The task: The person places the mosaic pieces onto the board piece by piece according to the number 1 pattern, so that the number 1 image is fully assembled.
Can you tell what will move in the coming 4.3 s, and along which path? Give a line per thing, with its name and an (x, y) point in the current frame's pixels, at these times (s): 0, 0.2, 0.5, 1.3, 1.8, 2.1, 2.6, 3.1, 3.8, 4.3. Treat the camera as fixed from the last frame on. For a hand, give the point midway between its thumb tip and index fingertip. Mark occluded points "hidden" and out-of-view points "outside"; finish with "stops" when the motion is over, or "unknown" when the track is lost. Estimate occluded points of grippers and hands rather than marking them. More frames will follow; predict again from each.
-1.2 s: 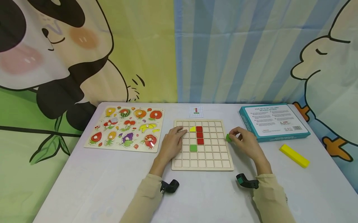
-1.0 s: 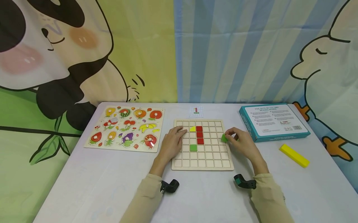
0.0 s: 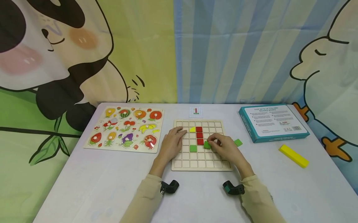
green square mosaic tile: (207, 145) (204, 147) (202, 148) stops
right hand: (207, 143) (203, 144) (201, 146) (200, 147) (199, 147) (200, 148) (205, 145) (223, 139) (234, 141) (233, 141)

